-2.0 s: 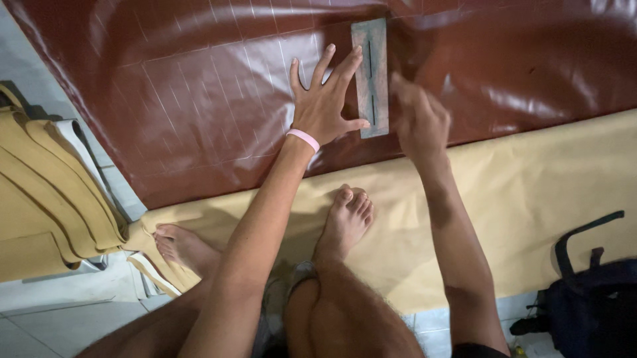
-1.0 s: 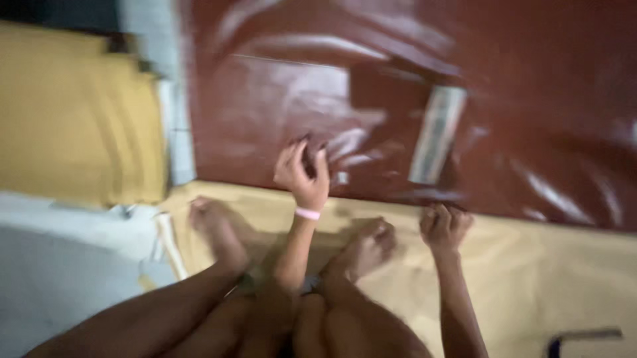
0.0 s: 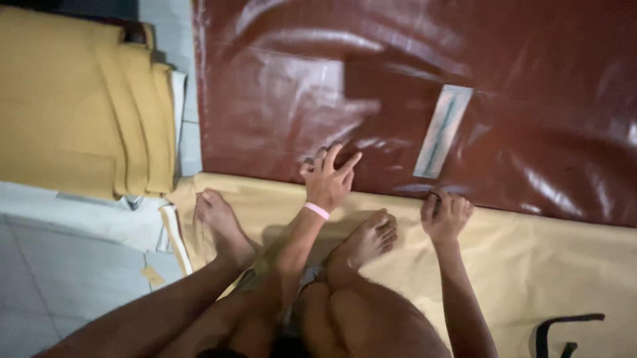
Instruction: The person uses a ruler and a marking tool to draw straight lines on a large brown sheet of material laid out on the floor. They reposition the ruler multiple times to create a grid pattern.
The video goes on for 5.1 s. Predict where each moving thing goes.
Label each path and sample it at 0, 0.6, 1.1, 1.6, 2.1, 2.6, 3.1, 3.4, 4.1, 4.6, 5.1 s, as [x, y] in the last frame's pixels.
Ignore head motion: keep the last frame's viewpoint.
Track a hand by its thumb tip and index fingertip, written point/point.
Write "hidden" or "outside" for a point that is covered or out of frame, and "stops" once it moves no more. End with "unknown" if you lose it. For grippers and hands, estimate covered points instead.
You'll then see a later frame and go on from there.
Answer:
short slotted ruler template: [443, 131] [443, 131] [443, 131] [443, 131] [443, 131] [443, 131] [460, 145] [457, 146] stops
left hand: [350, 173]/[359, 156] [380, 183]/[398, 165] [264, 166]/[247, 142] [270, 167]/[257, 144] [323, 152]/[324, 137] [418, 178]/[443, 131] [429, 177]/[455, 129] stops
right hand: [432, 195]/[436, 189] [424, 197]/[429, 194] [425, 192]/[428, 190] [305, 179]/[304, 153] [377, 177]/[394, 153] [437, 188]/[456, 168] [440, 194]/[465, 161] stops

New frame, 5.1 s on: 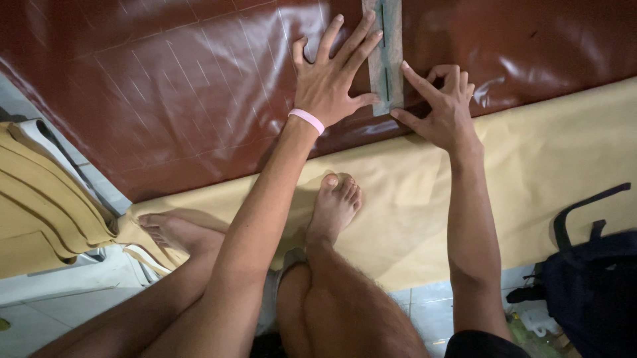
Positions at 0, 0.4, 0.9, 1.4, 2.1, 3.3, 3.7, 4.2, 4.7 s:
short slotted ruler template: [384, 52] [383, 51] [382, 54] [383, 55] [383, 52] [383, 53] [382, 53] [180, 71] outside
left hand: [376, 105]/[377, 33] [375, 106]/[379, 29] [376, 101]/[387, 17] [376, 103]/[388, 19] [378, 104]/[388, 19] [376, 104]/[391, 26] [374, 104]/[404, 38] [207, 64]/[171, 65] outside
right hand: [393, 117]/[405, 67] [398, 106]/[415, 59] [447, 6]/outside [421, 72]/[411, 52] [439, 118]/[426, 106] [429, 37]/[420, 22] [437, 122]/[427, 113] [451, 151]/[456, 161] unknown

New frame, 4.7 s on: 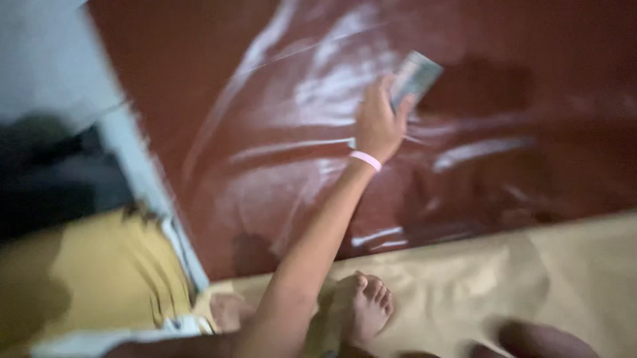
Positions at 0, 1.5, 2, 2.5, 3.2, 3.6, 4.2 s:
short slotted ruler template: [410, 87] outside outside outside hidden hidden hidden
left hand: [408, 102]/[387, 80] outside outside outside outside outside outside

